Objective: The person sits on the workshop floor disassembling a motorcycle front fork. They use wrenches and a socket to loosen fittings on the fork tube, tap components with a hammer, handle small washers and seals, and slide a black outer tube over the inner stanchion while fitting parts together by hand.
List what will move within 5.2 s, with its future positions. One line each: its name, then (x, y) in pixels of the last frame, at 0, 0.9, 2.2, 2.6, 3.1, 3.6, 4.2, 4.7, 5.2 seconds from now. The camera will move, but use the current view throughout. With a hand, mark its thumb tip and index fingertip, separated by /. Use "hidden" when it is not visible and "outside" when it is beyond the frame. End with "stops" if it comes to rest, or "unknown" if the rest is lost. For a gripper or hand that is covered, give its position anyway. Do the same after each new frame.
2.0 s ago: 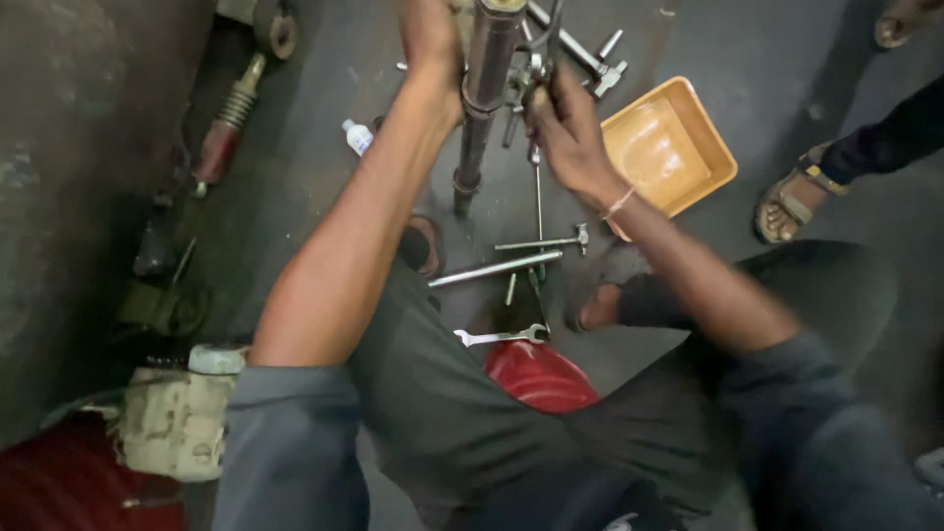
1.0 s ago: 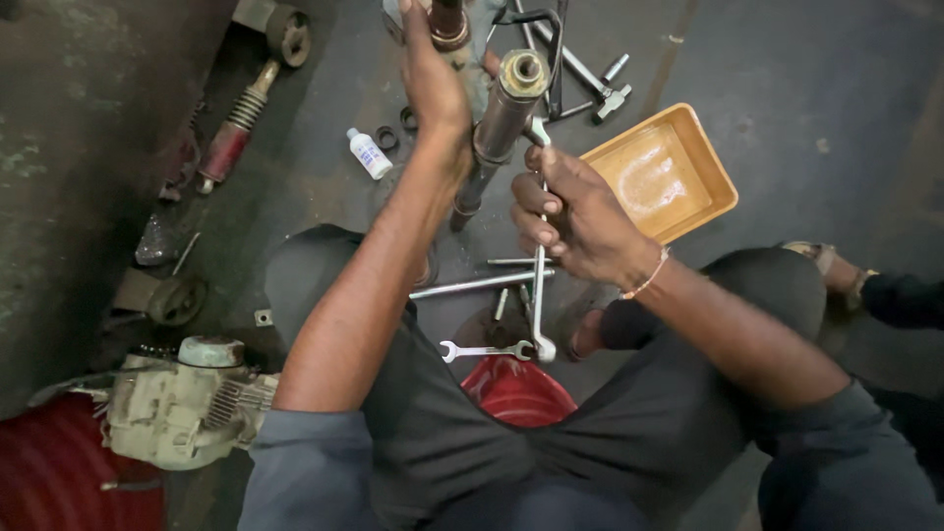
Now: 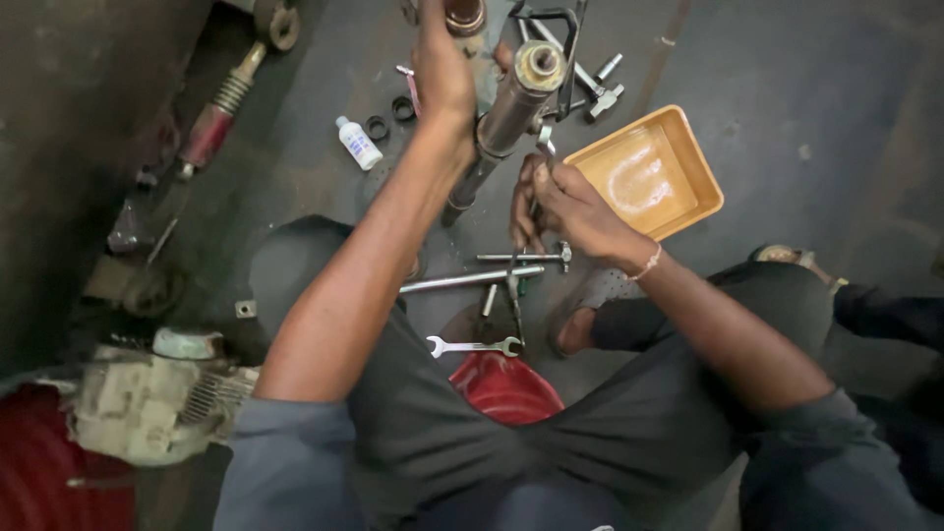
triple clamp with steering stem: (469, 27) (463, 25) (453, 27) (447, 26) (449, 22) (449, 18) (443, 22) stops
long combination wrench: (528, 221) (580, 125) (576, 181) (568, 192) (565, 191) stops
left hand: outside/(490, 32) outside/(481, 22) outside/(469, 21) outside/(459, 18) stops
right hand: (542, 161)/(527, 195) (559, 117)/(556, 136) (554, 116)/(580, 124) (556, 112)/(566, 126) (555, 108)/(572, 122) (551, 112)/(562, 122) (547, 112)/(559, 121) (551, 108)/(569, 116) (545, 116)/(565, 107)

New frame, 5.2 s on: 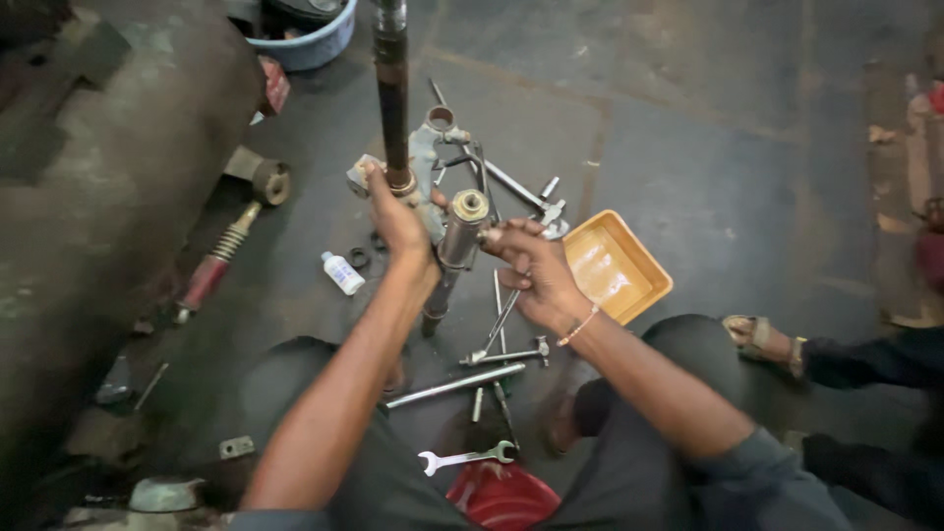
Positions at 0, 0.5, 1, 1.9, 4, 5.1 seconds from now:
fork tube: (454, 257) (450, 262) (450, 263) (459, 251) (577, 240) hidden
triple clamp with steering stem: (404, 183) (409, 178) (407, 182) (403, 188) hidden (298, 371)
long combination wrench: (516, 292) (524, 288) (524, 295) (513, 290) (562, 294) hidden
right hand: (492, 239)/(507, 231) (483, 240)/(499, 233) (496, 244)/(518, 234) (467, 284)/(476, 245) (536, 245)/(542, 240) unknown

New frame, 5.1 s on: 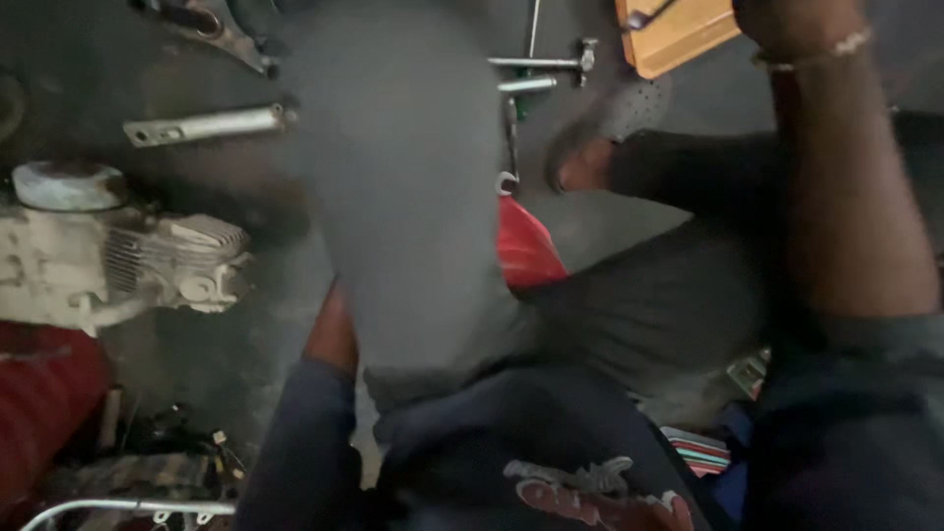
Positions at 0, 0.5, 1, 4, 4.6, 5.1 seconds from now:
long combination wrench: hidden outside outside (525, 141) stops
large double open-end wrench: (503, 184) (503, 184) (503, 184) (503, 184) (461, 192) (481, 187)
left hand: (332, 156)/(320, 160) (339, 168)/(322, 168) (268, 104)/(243, 88) unknown

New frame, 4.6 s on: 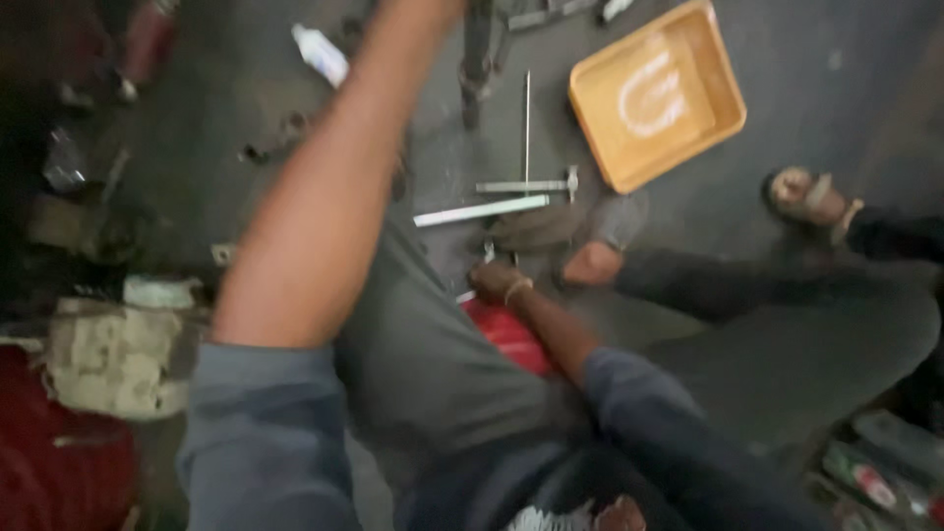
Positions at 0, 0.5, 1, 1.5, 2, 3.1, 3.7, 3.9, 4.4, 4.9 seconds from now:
fork tube: hidden (529, 8) outside outside outside outside (625, 26) (612, 49) (585, 75) (569, 106)
large double open-end wrench: (472, 295) (486, 283) outside outside hidden outside outside outside outside outside
right hand: (471, 284)/(472, 282) (482, 301)/(489, 292) outside outside unknown

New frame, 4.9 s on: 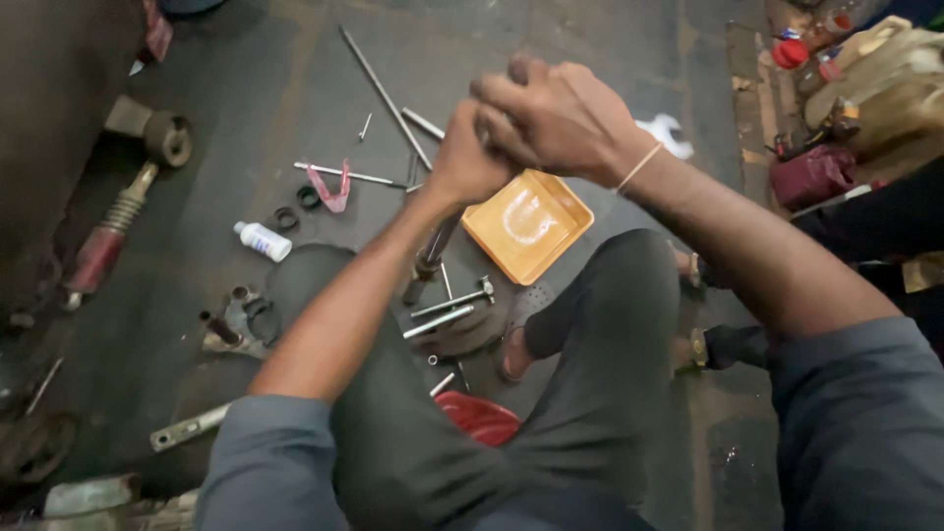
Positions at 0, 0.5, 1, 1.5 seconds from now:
fork tube: (450, 214) (463, 212) (482, 145) (447, 203)
large double open-end wrench: (587, 118) (608, 126) (591, 127) (565, 99)
left hand: (518, 151)/(511, 117) (557, 189)/(540, 143) (520, 127)/(492, 96) (530, 173)/(519, 120)
right hand: (489, 123)/(494, 96) (508, 126)/(523, 109) (490, 99)/(508, 86) (484, 130)/(486, 105)

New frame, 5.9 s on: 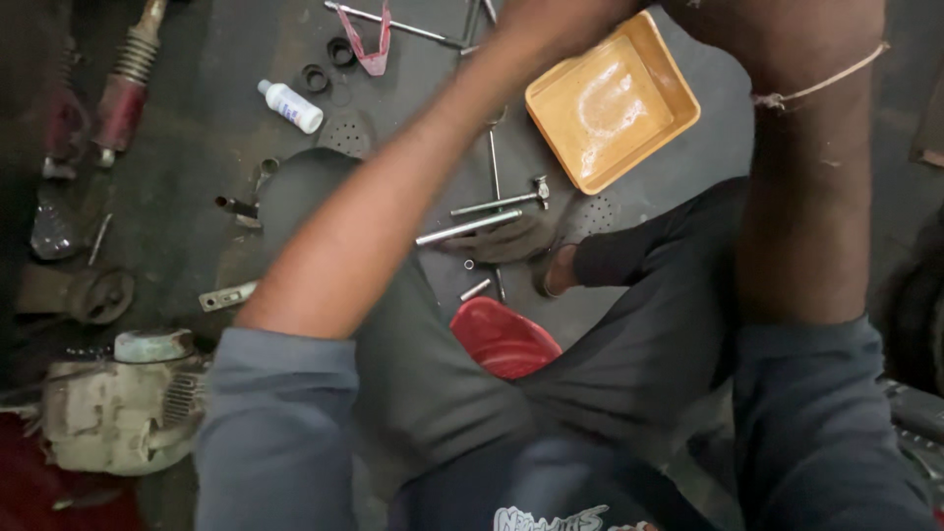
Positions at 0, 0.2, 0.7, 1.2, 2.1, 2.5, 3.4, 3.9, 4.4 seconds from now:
fork tube: (499, 106) (501, 104) (503, 124) outside outside outside outside outside outside
left hand: (648, 17)/(627, 23) (643, 5)/(621, 15) (667, 7)/outside (688, 16)/outside outside outside outside outside outside

